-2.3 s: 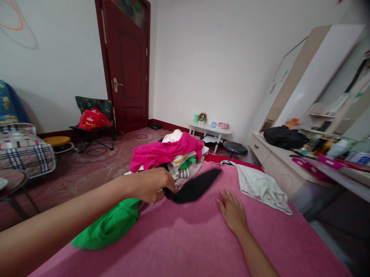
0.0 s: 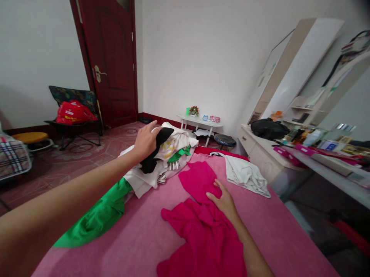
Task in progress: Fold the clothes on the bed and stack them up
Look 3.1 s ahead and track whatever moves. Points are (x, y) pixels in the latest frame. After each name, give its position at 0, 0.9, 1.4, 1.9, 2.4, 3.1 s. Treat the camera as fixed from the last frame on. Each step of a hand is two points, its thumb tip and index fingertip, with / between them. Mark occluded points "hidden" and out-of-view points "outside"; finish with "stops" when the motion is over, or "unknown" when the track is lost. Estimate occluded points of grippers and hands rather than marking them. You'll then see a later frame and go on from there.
magenta shirt: (205, 223) (217, 207) (190, 198) (202, 173) (225, 234) (164, 185)
long black garment: (156, 148) (169, 141) stops
left hand: (157, 139)/(163, 133) (194, 183)/(194, 184) (169, 152)/(170, 152) (167, 146)/(163, 139) (178, 190)/(186, 192) (155, 140)/(150, 136)
right hand: (209, 192)/(214, 179) (277, 174)/(279, 174) (193, 237)/(189, 208) (275, 173)/(279, 172) (293, 179)/(300, 174) (183, 209)/(184, 209)

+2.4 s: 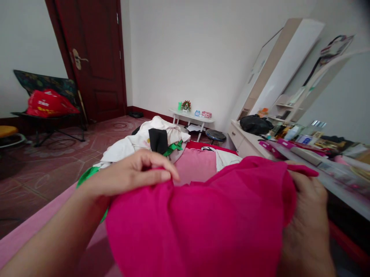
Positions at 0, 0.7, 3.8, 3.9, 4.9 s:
magenta shirt: (214, 223) (155, 180) (192, 217) (191, 216) (204, 213)
left hand: (168, 184)/(176, 186) (144, 134)/(139, 129) (179, 185)/(185, 174) (179, 184)/(183, 175) (187, 157)/(188, 156)
right hand: (276, 170)/(283, 165) (174, 203)/(175, 203) unknown

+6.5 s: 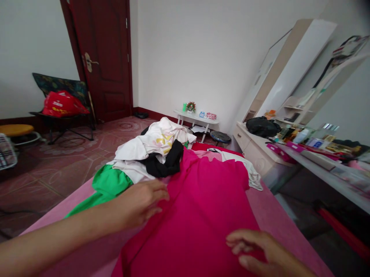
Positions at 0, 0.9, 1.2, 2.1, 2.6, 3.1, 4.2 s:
magenta shirt: (202, 212) (202, 212) (202, 212) (186, 192) (189, 203) (199, 190) (197, 183)
long black garment: (165, 163) (104, 193) (109, 187) stops
left hand: (159, 209)/(169, 203) (94, 163)/(100, 168) (146, 189)/(149, 191) (159, 208)/(159, 202) unknown
right hand: (232, 249)/(221, 235) (200, 214)/(196, 212) (198, 192)/(198, 192) (180, 160)/(183, 157) (192, 142)/(191, 143) (201, 161)/(202, 156) unknown

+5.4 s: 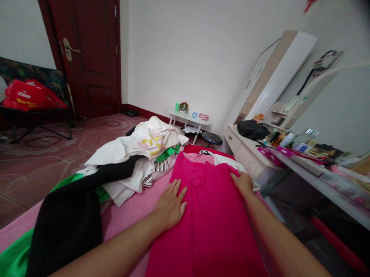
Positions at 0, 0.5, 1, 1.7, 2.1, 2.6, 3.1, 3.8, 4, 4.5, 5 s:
magenta shirt: (209, 215) (210, 217) (202, 239) (214, 268) (219, 262) (212, 249) (198, 218) (202, 240) (202, 240) (201, 255) (202, 231)
left hand: (186, 202)/(187, 188) (186, 202)/(187, 189) (186, 204)/(189, 191) (201, 199)/(209, 188) (208, 186)/(209, 189) (193, 179)/(199, 181) (195, 171)/(189, 166) (181, 180)/(189, 178) (162, 235)/(178, 235) outside unknown
right hand: (231, 174)/(235, 176) (238, 174)/(242, 176) (215, 169)/(218, 161) unknown

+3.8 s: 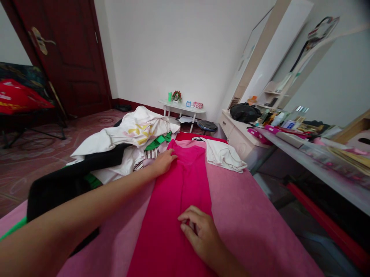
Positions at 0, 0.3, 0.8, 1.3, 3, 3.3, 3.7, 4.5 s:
magenta shirt: (180, 200) (180, 200) (176, 216) (182, 200) (203, 143) (178, 200) (178, 200) (183, 194)
left hand: (171, 164)/(179, 162) (151, 209)/(166, 208) outside unknown
right hand: (184, 226)/(178, 224) (218, 251)/(200, 247) outside (208, 181)/(205, 179) (234, 159)/(238, 151) (217, 208)/(209, 211) (192, 184)/(189, 172) (203, 189)/(206, 184)

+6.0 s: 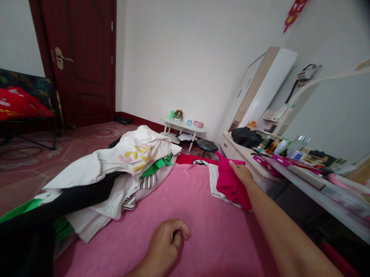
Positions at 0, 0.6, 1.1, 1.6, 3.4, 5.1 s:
magenta shirt: (230, 181) (222, 178) (221, 179) hidden (236, 191) (236, 191)
white shirt with yellow print: (128, 154) (128, 154) (128, 154) (128, 154) (129, 156) (196, 257)
left hand: (177, 238)/(188, 240) (178, 240)/(190, 242) (178, 241)/(190, 244) (179, 242)/(191, 244) (88, 161)/(82, 166) (184, 239)/(182, 235)

